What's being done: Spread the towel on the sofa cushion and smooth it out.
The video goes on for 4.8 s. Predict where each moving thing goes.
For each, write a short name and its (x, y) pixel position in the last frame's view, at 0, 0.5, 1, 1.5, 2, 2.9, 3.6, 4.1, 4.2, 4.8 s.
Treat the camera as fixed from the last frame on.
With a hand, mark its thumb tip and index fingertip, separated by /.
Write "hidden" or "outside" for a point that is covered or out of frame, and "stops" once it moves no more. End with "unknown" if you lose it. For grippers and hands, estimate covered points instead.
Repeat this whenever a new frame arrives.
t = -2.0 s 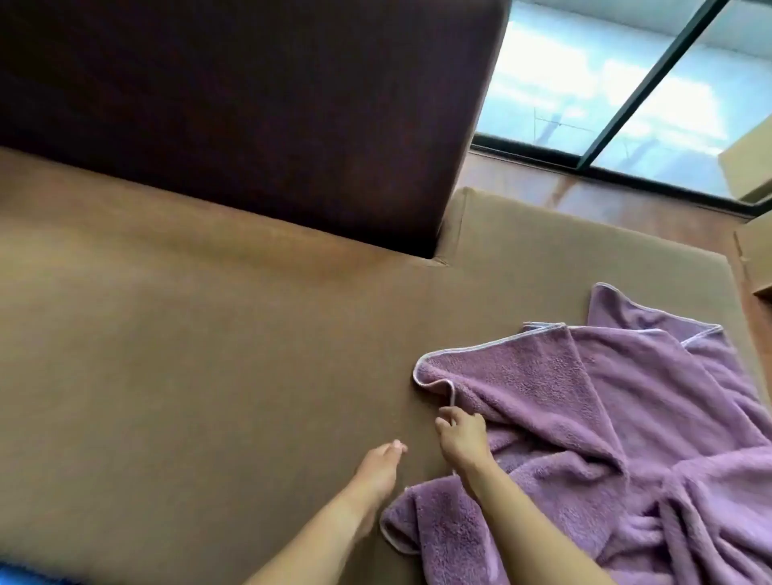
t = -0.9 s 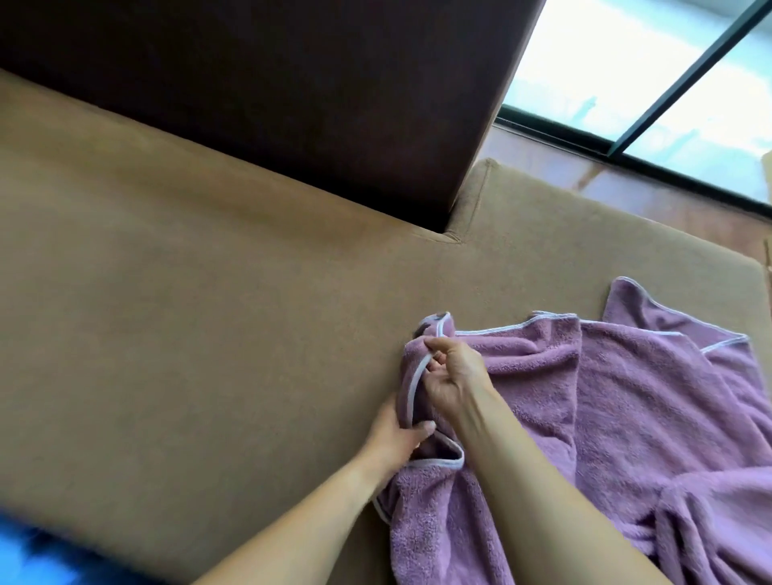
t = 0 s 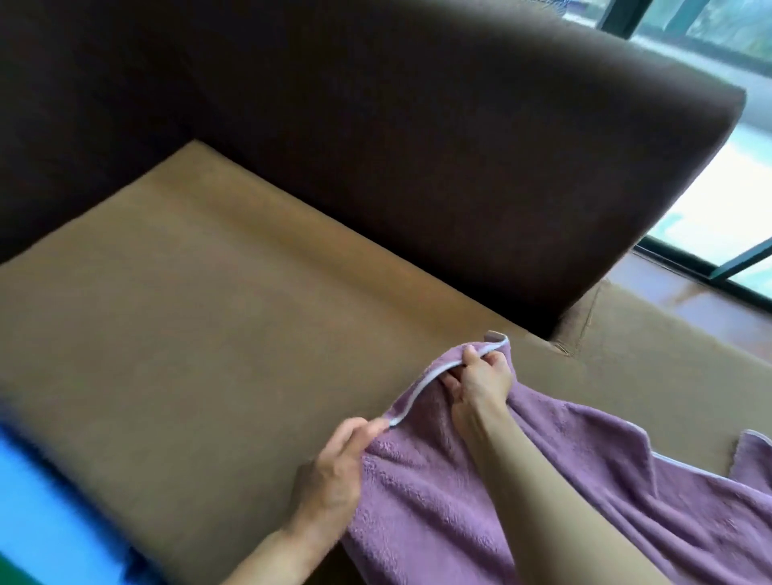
purple towel with white trim: (555, 495) (342, 357) (189, 265) (92, 203) (46, 178) (92, 221) (150, 199) (174, 183) (185, 188) (215, 219)
left hand: (352, 452)/(389, 421) (211, 377)/(248, 330) (121, 292)/(158, 253) (55, 238)/(83, 199) (8, 209)/(40, 184) (43, 239)/(56, 218) (178, 150)/(177, 146) (164, 132)/(165, 127) (171, 128)/(175, 127) (218, 156)/(216, 144)
right hand: (466, 349)/(465, 348) (362, 254)/(358, 252) (263, 194)/(254, 189) (189, 152)/(177, 144) (136, 131)/(126, 128) (137, 183)/(127, 179) (197, 211)/(203, 217) (253, 154)/(250, 151) (256, 150)/(251, 148) (232, 177)/(247, 166)

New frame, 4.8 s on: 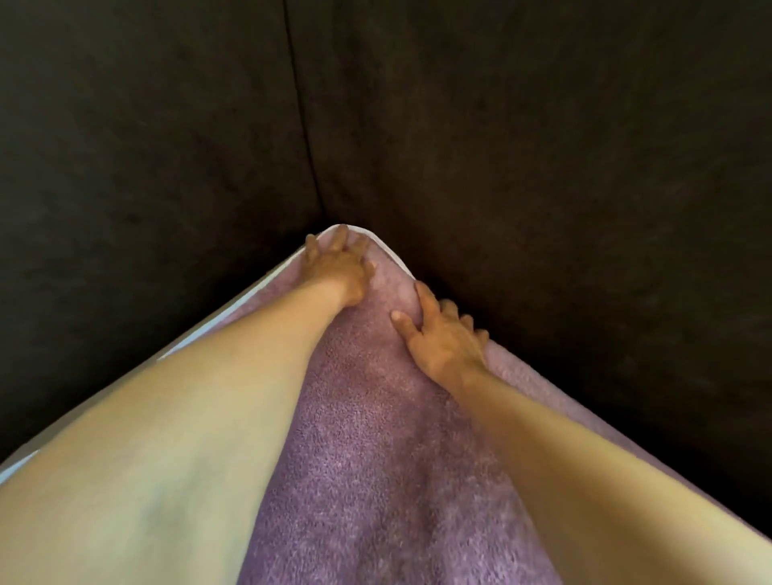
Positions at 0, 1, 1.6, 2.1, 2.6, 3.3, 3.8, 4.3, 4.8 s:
purple towel with white trim: (392, 458) (367, 533) outside outside outside outside outside outside outside
left hand: (368, 258)/(362, 232) outside/(34, 436) outside outside outside outside outside outside outside
right hand: (399, 312)/(419, 283) outside/(147, 549) outside outside outside outside outside outside outside

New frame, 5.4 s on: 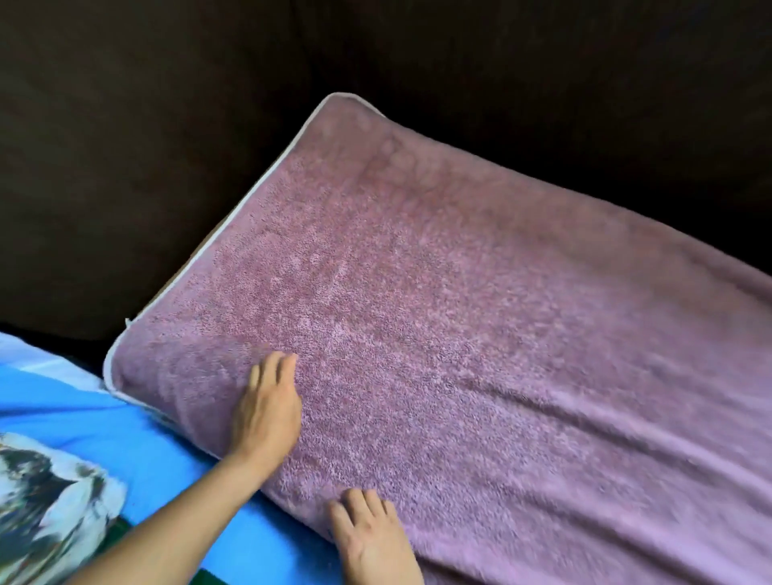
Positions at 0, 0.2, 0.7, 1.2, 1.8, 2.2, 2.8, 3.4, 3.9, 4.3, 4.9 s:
purple towel with white trim: (482, 356) (537, 369) (630, 449) (654, 476) (658, 489) (726, 537) outside outside outside outside outside
left hand: (285, 393)/(288, 359) (440, 498)/(446, 489) outside outside outside outside outside outside outside outside outside
right hand: (334, 548)/(336, 527) (451, 545)/(454, 537) outside outside outside outside outside outside outside outside outside

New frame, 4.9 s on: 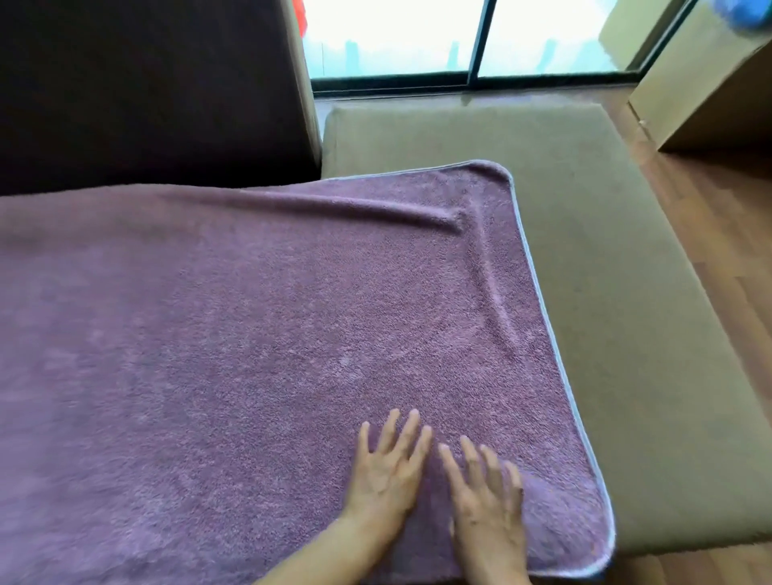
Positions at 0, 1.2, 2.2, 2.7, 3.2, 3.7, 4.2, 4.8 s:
purple towel with white trim: (265, 374) (152, 242) (191, 250) (288, 235) (351, 235) (363, 227) (108, 326) (108, 326)
left hand: (412, 482)/(423, 464) (125, 200)/(136, 170) (164, 192)/(176, 186) (273, 185)/(284, 185) (330, 177)/(321, 175) (350, 176)/(349, 172) (380, 212)/(381, 186) (276, 166)/(293, 169)
right hand: (460, 560)/(449, 467) (240, 200)/(238, 190) (264, 191)/(259, 187) (353, 184)/(349, 171) (481, 176)/(478, 163) (493, 168)/(503, 158) (460, 197)/(477, 182) (362, 197)/(371, 184)

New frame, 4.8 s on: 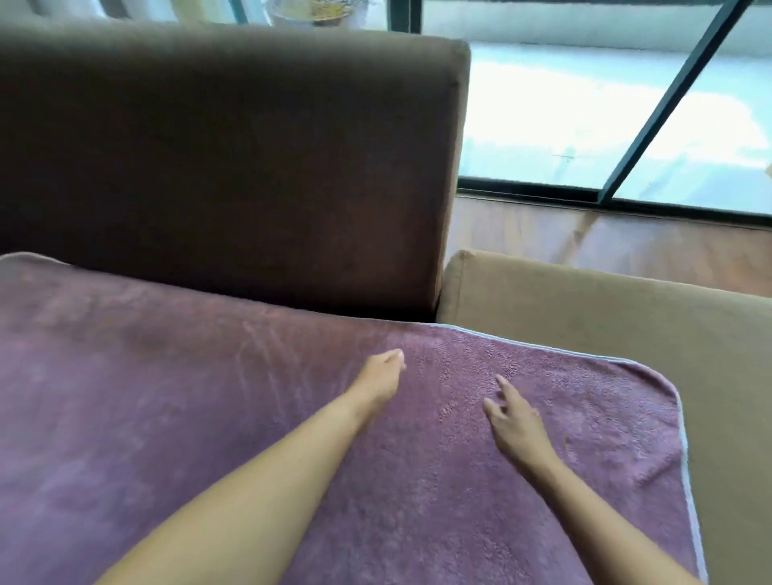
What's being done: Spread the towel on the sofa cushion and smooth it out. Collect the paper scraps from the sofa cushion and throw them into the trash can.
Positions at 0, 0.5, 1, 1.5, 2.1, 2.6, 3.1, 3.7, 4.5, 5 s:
left hand: (400, 356)/(418, 367) outside unknown
right hand: (486, 401)/(496, 378) (83, 530)/(134, 482) outside unknown

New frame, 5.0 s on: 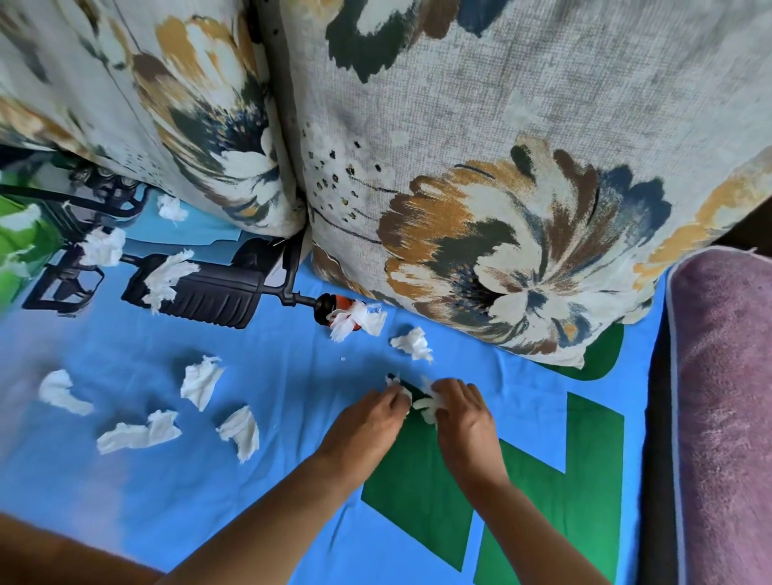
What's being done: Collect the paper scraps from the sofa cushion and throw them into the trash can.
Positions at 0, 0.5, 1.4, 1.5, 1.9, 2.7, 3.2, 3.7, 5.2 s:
small white paper scrap: (413, 344) (404, 372) hidden hidden hidden hidden hidden hidden hidden
crumpled white paper scrap: (356, 321) (356, 321) (300, 347) (288, 378) (269, 448) (178, 429) hidden hidden hidden
folded white paper scrap: (240, 432) (240, 432) (240, 432) (240, 432) (240, 432) (263, 401) hidden hidden hidden
crumpled white paper scrap: (201, 381) (201, 381) (201, 381) (201, 381) (201, 381) (201, 381) (201, 408) hidden hidden
long white paper scrap: (139, 433) (139, 433) (139, 433) (139, 433) (139, 433) (139, 433) (145, 430) (71, 411) hidden
curved white paper scrap: (63, 393) (63, 393) (63, 393) (63, 393) (63, 393) (63, 393) (63, 393) (63, 393) outside
ragged white paper scrap: (168, 277) (168, 277) (168, 277) (168, 277) (168, 277) (168, 277) (168, 277) (168, 277) (28, 295)
left hand: (383, 446)/(401, 422) (376, 449)/(392, 430) (282, 355)/(287, 361) (265, 389)/(275, 390) (235, 472)/(253, 442) (151, 443)/(153, 409) (144, 476)/(163, 442) (52, 410)/(67, 412) outside
right hand: (450, 417)/(434, 394) (421, 373)/(410, 368) (413, 387)/(398, 384) (380, 385)/(364, 391) (348, 372)/(337, 371) (260, 394)/(249, 397) (226, 402)/(195, 387) (232, 374)/(216, 368) (38, 288)/(22, 284)

